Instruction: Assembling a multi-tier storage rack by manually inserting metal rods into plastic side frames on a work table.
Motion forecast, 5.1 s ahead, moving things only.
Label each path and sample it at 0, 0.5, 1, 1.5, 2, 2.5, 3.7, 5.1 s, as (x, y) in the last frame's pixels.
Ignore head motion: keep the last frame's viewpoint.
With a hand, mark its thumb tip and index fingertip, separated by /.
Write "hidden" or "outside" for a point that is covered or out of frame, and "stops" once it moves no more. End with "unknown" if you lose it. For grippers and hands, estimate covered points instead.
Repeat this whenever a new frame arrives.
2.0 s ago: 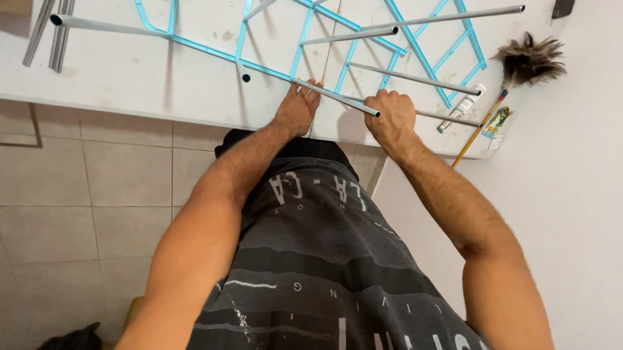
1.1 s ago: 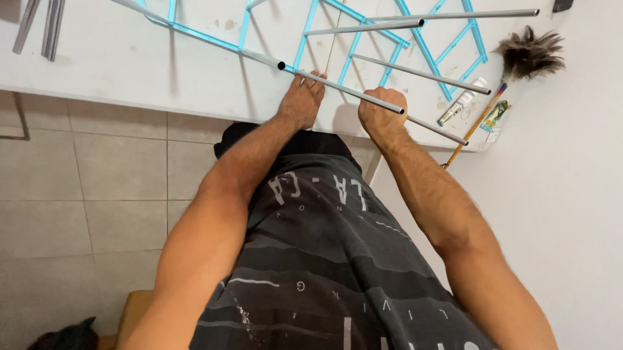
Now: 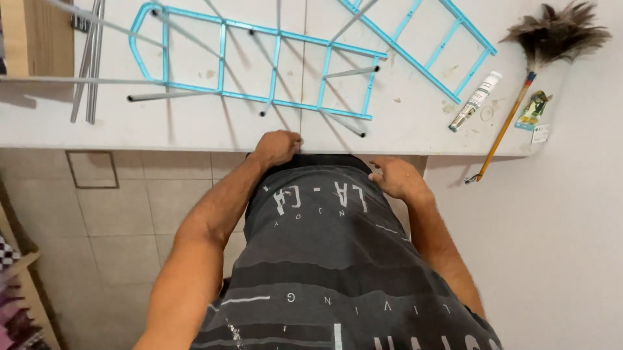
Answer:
bunch of metal rods: (90, 58) (90, 58) (90, 58) (82, 24) (66, 22) outside (444, 253) (363, 81)
left hand: (297, 147)/(299, 140) (252, 199)/(252, 197) (195, 172)/(194, 168) (111, 86)/(101, 73) (101, 89)/(105, 86) (76, 184)/(88, 177) (358, 220)/(345, 214) (331, 129)/(330, 131)
right hand: (371, 173)/(371, 161) (389, 149)/(385, 136) (359, 154)/(356, 139) (301, 194)/(308, 184) (284, 202)/(296, 188) (317, 221)/(317, 206) (390, 226)/(394, 222) (438, 58)/(429, 62)

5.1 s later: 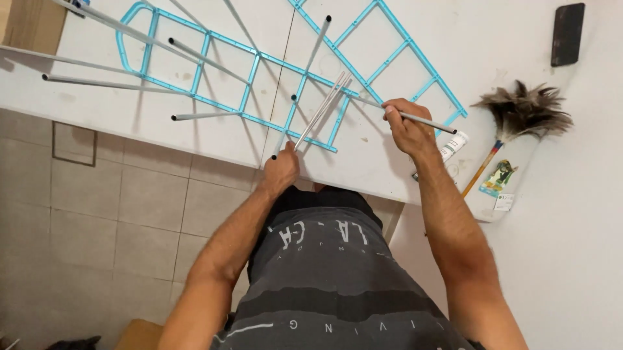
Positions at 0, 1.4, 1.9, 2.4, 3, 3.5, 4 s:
silver metal rod: (407, 115) (387, 78) (390, 86) (379, 98) (389, 89) (386, 84) (399, 87)
left hand: (292, 155)/(291, 156) (289, 155)/(289, 143) (288, 152)/(290, 161) (290, 151)/(291, 161) (293, 153)/(293, 163) (287, 149)/(291, 146) (289, 149)/(292, 158)
right hand: (390, 107)/(382, 109) (375, 74)/(371, 84) (380, 85)/(372, 87) (367, 94)/(363, 96) (381, 84)/(376, 90) (411, 81)/(421, 93) (392, 96)/(400, 101)

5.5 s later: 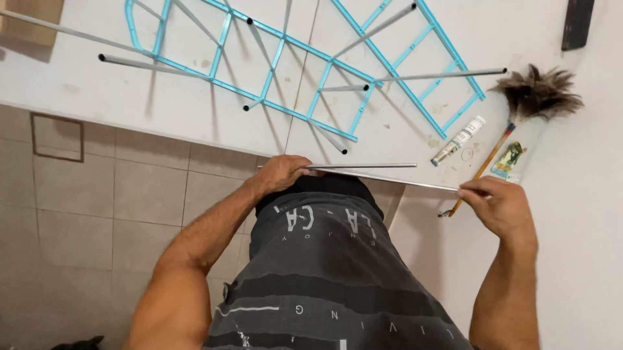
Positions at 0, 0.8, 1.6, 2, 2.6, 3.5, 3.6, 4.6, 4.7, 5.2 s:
bunch of metal rods: (346, 165) (349, 163) (349, 156) (349, 156) (348, 154) (436, 161) (436, 161) (418, 161) (419, 161) (428, 157)
silver metal rod: (394, 179) (489, 178) (438, 129) (431, 119) (417, 120) stops
left hand: (311, 171)/(311, 171) (321, 159)/(319, 159) (338, 159)/(338, 153) (342, 156)/(342, 151) (347, 157)/(347, 151) (344, 161)/(346, 144) stops
right hand: (460, 193)/(463, 188) (465, 169)/(462, 165) (419, 128)/(417, 131) (402, 119)/(407, 122) (364, 146)/(365, 139) (418, 158)/(413, 158) (414, 156)/(410, 157) (390, 155)/(394, 159) (392, 155)/(395, 160) (405, 152)/(404, 157)

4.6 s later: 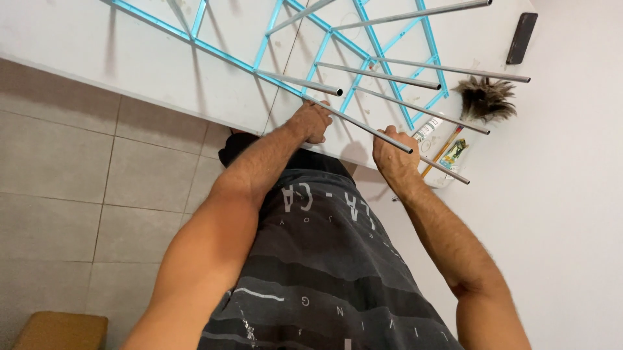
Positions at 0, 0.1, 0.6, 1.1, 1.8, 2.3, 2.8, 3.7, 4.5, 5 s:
light blue plastic side frame: (401, 44) (401, 44) (401, 44) (401, 44) (401, 44) (401, 44) (401, 44) (401, 44) outside outside
left hand: (326, 140)/(327, 124) (325, 141)/(326, 124) (325, 141)/(327, 125) (326, 141)/(326, 125) (326, 142)/(326, 125) (323, 143)/(323, 127) (323, 141)/(325, 126) (237, 197)/(227, 191) (274, 195)/(264, 187) (449, 197)/(443, 179)
right hand: (383, 141)/(385, 145) (384, 142)/(386, 147) (395, 140)/(392, 144) (403, 141)/(396, 140) (371, 136)/(374, 138) (368, 128)/(367, 135) (356, 133)/(354, 128) (398, 118)/(407, 104) (530, 108)/(522, 105) (545, 156)/(529, 148)

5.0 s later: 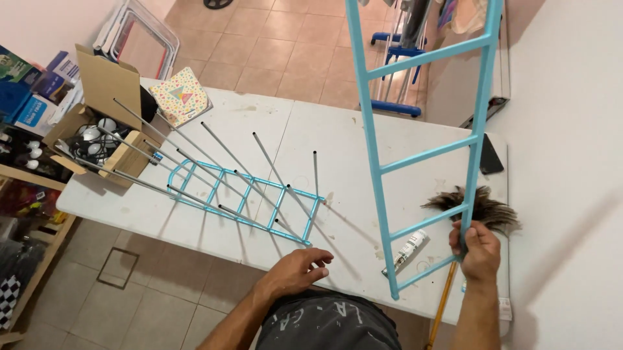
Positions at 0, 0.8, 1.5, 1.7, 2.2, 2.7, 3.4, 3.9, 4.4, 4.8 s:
light blue plastic side frame: (428, 122) (548, 141) (540, 135) (542, 131) (521, 164) (463, 174) (211, 159) (133, 200) (121, 135) (161, 110)
left hand: (325, 271)/(331, 259) (235, 276)/(234, 273) (191, 341)/(231, 313) outside/(229, 338) (295, 328)/(288, 317) (287, 334)/(286, 323) (133, 330)/(156, 292) (54, 246)/(78, 249) (90, 182)/(114, 190) (91, 176)/(124, 178)
right hand: (470, 228)/(455, 225) (438, 226)/(422, 228) (450, 216)/(434, 223) (452, 220)/(436, 223) (452, 220)/(436, 224) (438, 198)/(433, 210) (314, 206)/(322, 206) (231, 183)/(241, 162) (29, 81)/(58, 62) (76, 56)/(87, 62)

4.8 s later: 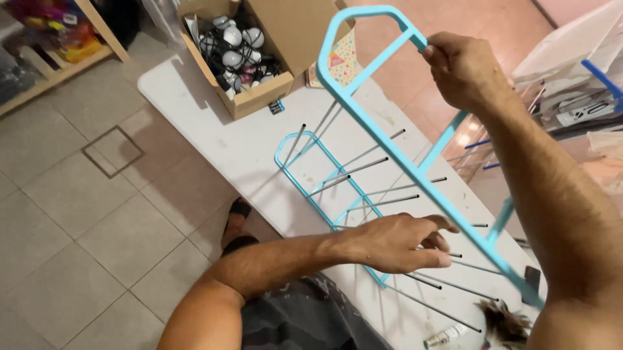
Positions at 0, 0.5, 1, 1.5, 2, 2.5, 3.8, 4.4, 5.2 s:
light blue plastic side frame: (438, 151) (424, 135) (429, 118) (432, 117) (435, 120) (404, 149) (385, 148) stops
left hand: (444, 254)/(440, 253) (330, 67)/(337, 70) (366, 82)/(373, 85) (367, 71)/(368, 83) (368, 69)/(368, 82) (374, 81)/(381, 88) (340, 107)/(349, 107) (341, 101)/(347, 101) (348, 101)/(338, 114)
right hand: (431, 48)/(440, 66) (391, 74)/(393, 92) (394, 82)/(395, 102) (395, 85)/(393, 102) (402, 92)/(398, 104) (398, 88)/(398, 97) (389, 96)/(384, 99) stops

